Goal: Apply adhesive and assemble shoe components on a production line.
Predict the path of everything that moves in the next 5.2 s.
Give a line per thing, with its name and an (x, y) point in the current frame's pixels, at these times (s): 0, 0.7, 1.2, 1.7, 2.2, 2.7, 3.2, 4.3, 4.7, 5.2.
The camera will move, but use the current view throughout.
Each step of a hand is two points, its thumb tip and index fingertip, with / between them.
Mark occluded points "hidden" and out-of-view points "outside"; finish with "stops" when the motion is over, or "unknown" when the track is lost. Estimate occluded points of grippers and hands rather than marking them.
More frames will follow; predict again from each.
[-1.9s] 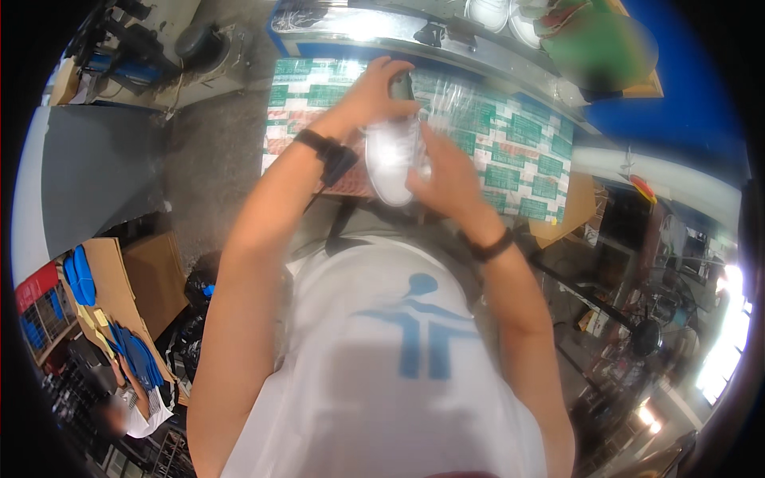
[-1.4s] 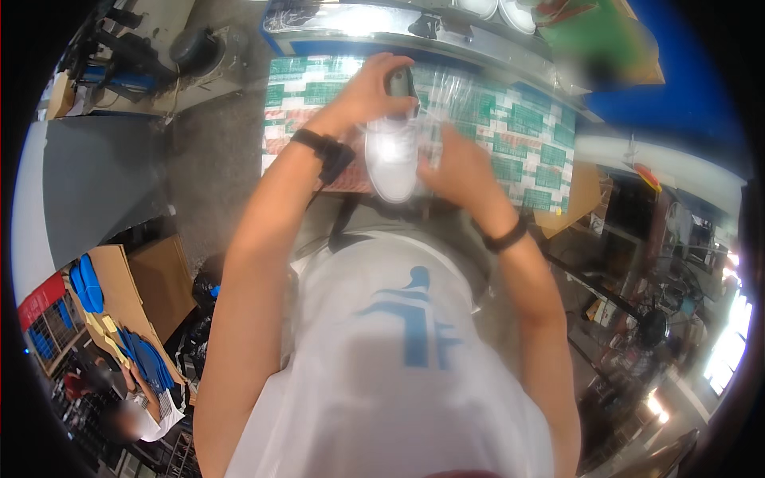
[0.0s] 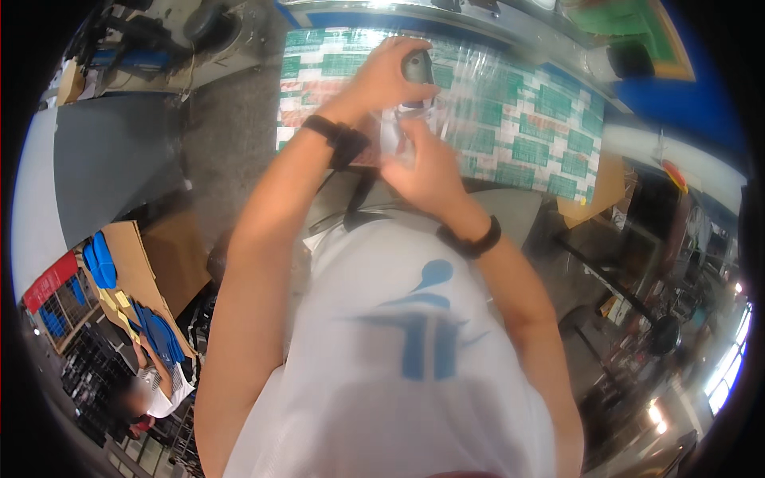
white sneaker on green last: (406, 119) (409, 122) (406, 127) (407, 129) (406, 129) (411, 128) (404, 126) (409, 122) (394, 119) (362, 23)
small metal lace hook: (404, 149) (409, 168) (428, 166) (429, 213) (423, 188) (459, 209) (405, 176) (435, 190) (435, 149) (439, 135)
left hand: (433, 89)/(429, 46) (432, 92)/(429, 48) (433, 92)/(431, 49) (431, 93)/(430, 49) (430, 92)/(430, 49) (429, 89)/(430, 47) (432, 94)/(429, 48) (427, 90)/(431, 46) (373, 91)/(352, 62) (359, 41)/(334, 3)
right hand: (388, 162)/(405, 127) (395, 186)/(403, 143) (411, 176)/(423, 129) (413, 227)/(407, 189) (411, 187)/(433, 145) (437, 211)/(450, 169) (394, 179)/(409, 132) (417, 195)/(435, 146) (419, 162)/(429, 133) (426, 137)/(429, 113)

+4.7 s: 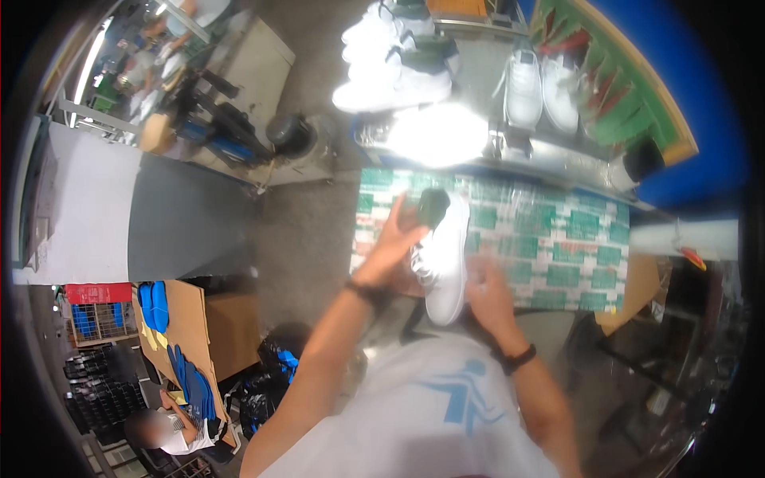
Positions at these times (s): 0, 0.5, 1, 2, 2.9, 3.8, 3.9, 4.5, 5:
white sneaker on green last: (442, 253) (415, 168) (402, 134) (390, 135) stops
white sneaker on green last: (522, 90) (522, 90) (522, 90) (507, 82) (506, 181) (472, 256) (468, 255) (465, 259) (467, 252)
small metal lace hook: (476, 278) (480, 265) (520, 255) (511, 262) (513, 260) hidden hidden (469, 290) (475, 285)
left hand: (425, 231)/(408, 200) (414, 185)/(392, 147) (389, 147)/(404, 109) (527, 105)/(486, 79) (506, 192)/(493, 174) (461, 251)/(457, 235) (446, 248)/(448, 241) (395, 148)/(398, 136) (470, 239)/(474, 189)
right hand: (462, 290)/(471, 264) (469, 267)/(472, 246) (515, 255)/(524, 237) (505, 259)/(513, 246) (507, 254)/(516, 245) (481, 273)/(491, 254) (479, 271)/(491, 251) (457, 294)/(469, 247) (455, 293)/(461, 258)

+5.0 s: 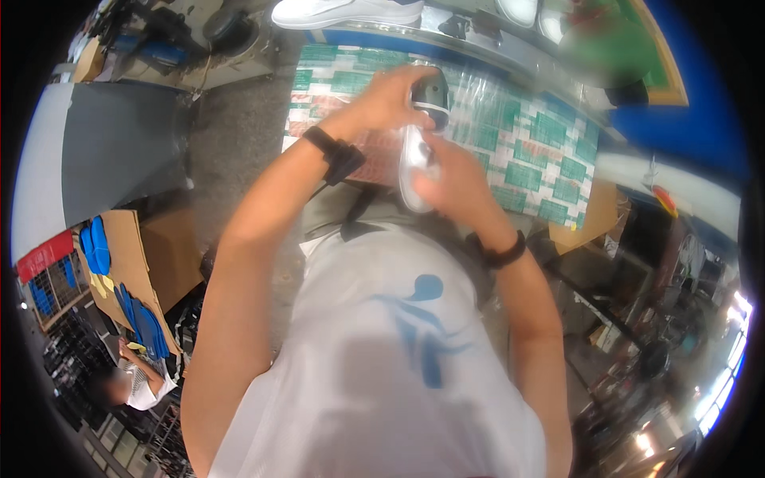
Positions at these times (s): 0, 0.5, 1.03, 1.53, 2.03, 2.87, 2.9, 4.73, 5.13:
small metal lace hook: (430, 171) (460, 167) (428, 166) (472, 173) (454, 169) (494, 214) (494, 211) (414, 175) (422, 199)
right hand: (407, 177)/(416, 139) (432, 173)/(444, 140) (427, 168)/(455, 136) (457, 176)/(473, 157) (439, 174)/(450, 144) (481, 217)/(501, 187) (477, 212)/(497, 181) (394, 191)/(407, 148) (407, 204)/(422, 155)

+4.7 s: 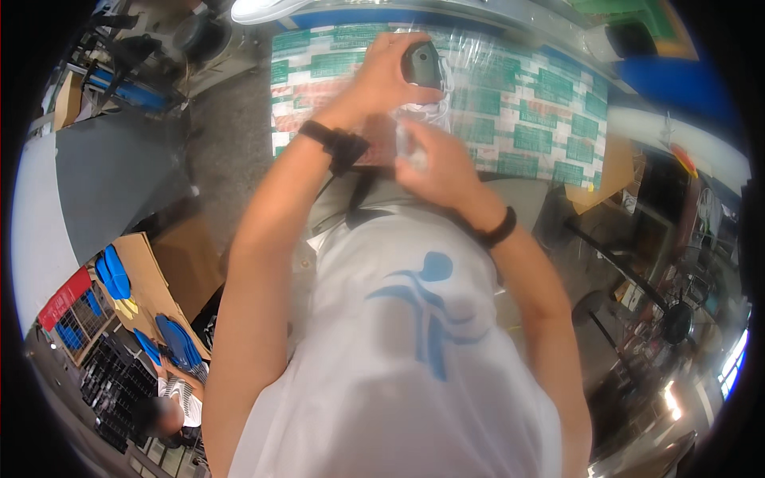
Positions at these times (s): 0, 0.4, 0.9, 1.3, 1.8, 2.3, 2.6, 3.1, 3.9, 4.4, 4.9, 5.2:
white sneaker on green last: (423, 115) (423, 122) (422, 120) (423, 120) (425, 120) (426, 116) (424, 113) (372, 105) (311, 49) stops
white sneaker on green last: hidden hidden hidden hidden hidden hidden outside outside outside outside (464, 44) (442, 100)
small metal lace hook: (415, 154) (427, 179) (421, 181) (427, 191) (444, 170) (435, 203) (453, 143) (465, 134) (481, 120) (483, 130) (485, 116) (506, 111)
left hand: (436, 97)/(427, 39) (436, 95)/(425, 38) (434, 97)/(425, 38) (432, 96)/(424, 38) (431, 97)/(425, 38) (428, 91)/(422, 34) (442, 117)/(403, 68) (392, 126)/(370, 75) outside outside (479, 75)/(439, 25) (463, 141)/(431, 103)
right hand: (396, 174)/(403, 126) (411, 185)/(420, 132) (407, 182)/(419, 131) (411, 194)/(416, 144) (427, 174)/(443, 125) (426, 198)/(447, 147) (440, 146)/(460, 116) (408, 151)/(408, 129) (476, 117)/(486, 100) (475, 126)/(485, 109) (479, 114)/(491, 97) (488, 131)/(511, 111)

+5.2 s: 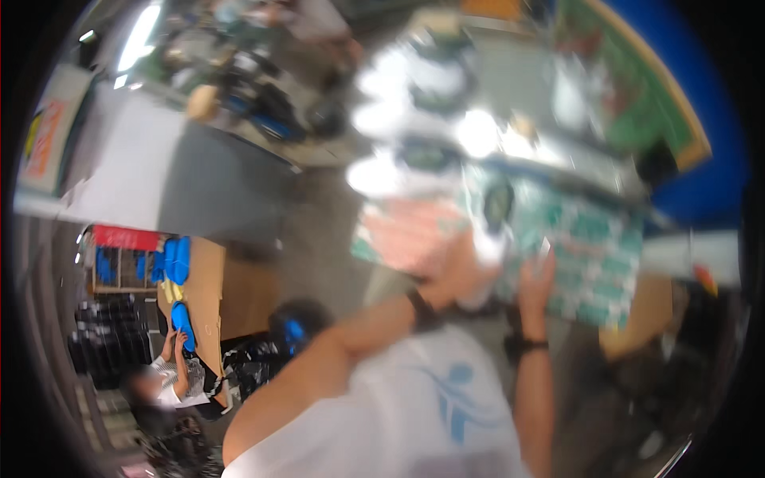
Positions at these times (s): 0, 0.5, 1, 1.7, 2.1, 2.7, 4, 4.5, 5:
white sneaker on green last: (490, 233) (486, 247) (484, 243) (485, 250) (486, 250) hidden (487, 250) stops
small metal lace hook: (544, 249) (493, 302) (481, 267) (507, 272) (489, 282) (519, 275) (513, 288) (481, 286) (467, 301)
left hand: (500, 270)/(482, 234) (474, 233)/(475, 218) (499, 223)/(511, 182) (507, 227)/(513, 184) (509, 225)/(515, 184) unknown
right hand: (526, 266)/(549, 249) (480, 299)/(505, 260) (466, 266)/(486, 237) (492, 273)/(517, 241) (484, 281)/(511, 257) (510, 276)/(521, 257) (498, 294)/(518, 267) (470, 287)/(493, 248) (456, 302)/(474, 268)

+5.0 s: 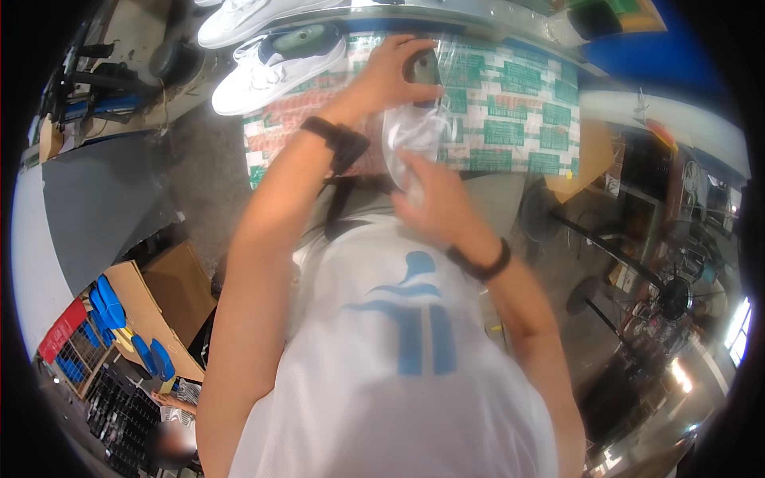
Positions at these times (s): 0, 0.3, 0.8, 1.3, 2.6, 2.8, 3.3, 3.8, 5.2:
white sneaker on green last: (414, 123) (410, 125) (408, 124) (403, 128) (386, 91) outside outside outside outside
white sneaker on green last: outside outside outside outside outside outside outside outside (413, 108)
small metal lace hook: (414, 191) (430, 186) (429, 194) (446, 167) (454, 120) (444, 127) (441, 138) (434, 137) (399, 142)
left hand: (435, 92)/(431, 45) (436, 91)/(430, 44) (434, 91)/(430, 44) (432, 97)/(430, 48) (387, 77)/(336, 45) outside outside outside (411, 68)/(397, 26)
right hand: (401, 196)/(407, 149) (415, 190)/(423, 139) (410, 194)/(424, 145) (430, 173)/(445, 132) (443, 114)/(452, 98) (439, 119)/(448, 105) (433, 137)/(442, 123) (427, 132)/(436, 121) (392, 142)/(406, 92)

